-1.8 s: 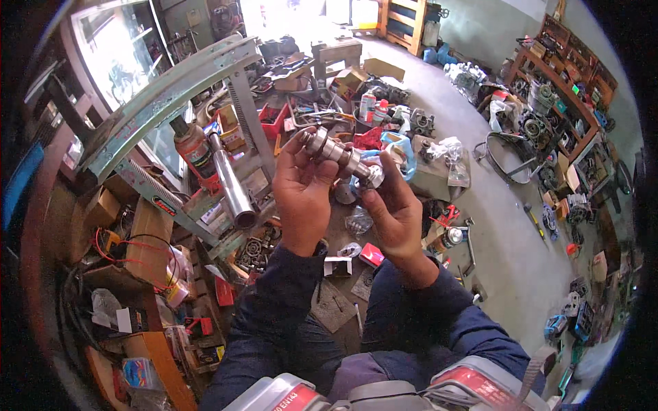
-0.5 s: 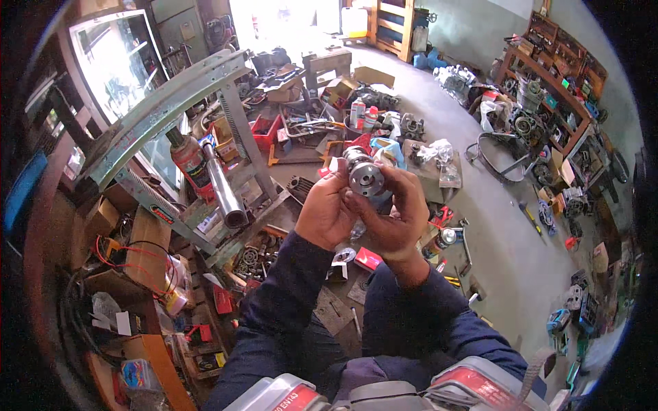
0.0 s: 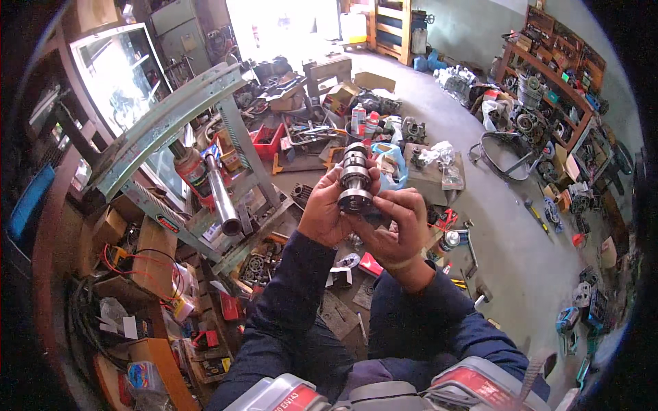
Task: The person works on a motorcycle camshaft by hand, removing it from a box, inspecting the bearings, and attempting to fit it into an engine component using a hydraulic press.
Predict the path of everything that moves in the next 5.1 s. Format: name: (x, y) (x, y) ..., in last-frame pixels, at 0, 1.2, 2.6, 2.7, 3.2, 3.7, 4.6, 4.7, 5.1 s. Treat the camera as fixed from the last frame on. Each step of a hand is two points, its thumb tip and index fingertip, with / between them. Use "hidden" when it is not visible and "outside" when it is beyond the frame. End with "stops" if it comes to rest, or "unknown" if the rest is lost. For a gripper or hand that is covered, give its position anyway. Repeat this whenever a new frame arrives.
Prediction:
steel motorcycle camshaft: (355, 178) (360, 175) (360, 176) (359, 175) (359, 176) (362, 175) (364, 184) (357, 184) (270, 150)
left hand: (340, 165)/(363, 155) (340, 167)/(363, 158) (346, 168)/(366, 162) (345, 169)/(365, 162) (349, 172)/(364, 159) (354, 170)/(369, 157) (342, 173)/(357, 147) (334, 170)/(341, 144) (251, 148)/(217, 118)
right hand: (349, 218)/(379, 200) (352, 207)/(384, 182) (352, 208)/(382, 184) (350, 208)/(381, 183) (350, 210)/(380, 185) (354, 210)/(385, 185) (379, 229)/(388, 213) (372, 231)/(378, 213) (312, 229)/(338, 165)

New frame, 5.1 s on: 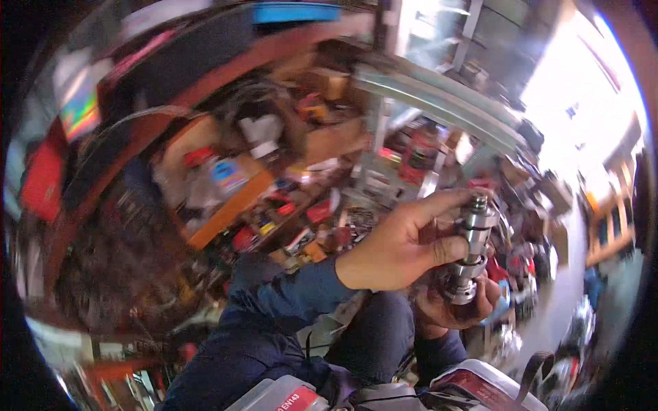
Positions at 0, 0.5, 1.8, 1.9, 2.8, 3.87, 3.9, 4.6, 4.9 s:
steel motorcycle camshaft: (471, 247) (125, 305) (94, 401) (91, 396) (95, 396) stops
left hand: (470, 251)/(478, 192) (71, 353)/(64, 241) (93, 402)/(88, 392) (89, 398)/(86, 390) (98, 400)/(90, 393) stops
right hand: (425, 291)/(474, 293) (219, 342)/(281, 294) outside/(92, 400) (106, 408)/(89, 395) (111, 404)/(94, 393) stops

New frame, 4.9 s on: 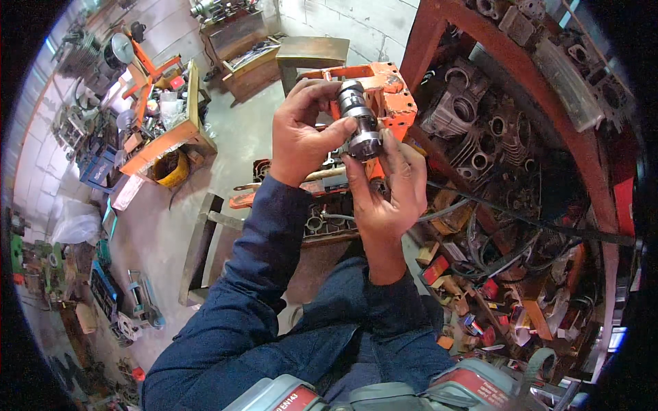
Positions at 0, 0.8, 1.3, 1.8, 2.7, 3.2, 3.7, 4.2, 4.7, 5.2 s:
left hand: (358, 120)/(342, 88) (352, 118)/(339, 87) (351, 115)/(340, 90) (345, 114)/(337, 89) (348, 116)/(339, 89) stops

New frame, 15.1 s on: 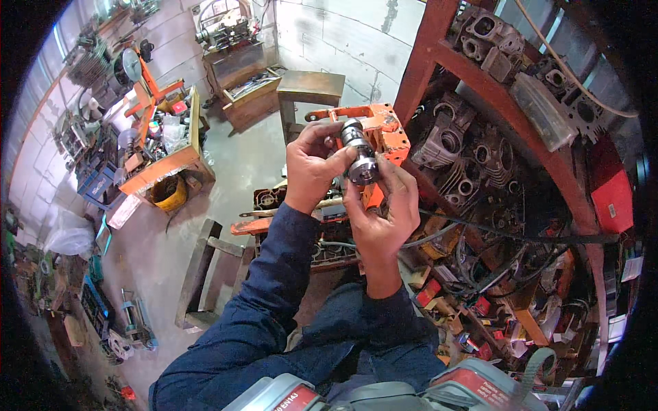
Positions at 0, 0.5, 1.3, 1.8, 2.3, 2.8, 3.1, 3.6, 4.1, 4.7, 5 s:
steel motorcycle camshaft: (358, 152) (357, 152) (357, 152) (348, 152) (396, 229) (474, 302) (497, 335) (505, 376) (514, 396) outside outside
left hand: (353, 150)/(343, 128) (352, 150)/(344, 127) (352, 151)/(344, 129) (341, 147)/(329, 121) (374, 202)/(385, 197) (459, 274)/(474, 284) (497, 307)/(501, 318) (517, 363)/(510, 373) (517, 404)/(538, 382) outside/(517, 410) outside
right hand: (353, 182)/(382, 158) (352, 182)/(381, 158) (351, 184)/(380, 161) (345, 186)/(382, 153) (380, 253)/(426, 223) (461, 319)/(502, 305) (487, 356)/(533, 333) (489, 390)/(508, 380) (501, 399)/(509, 398) outside outside

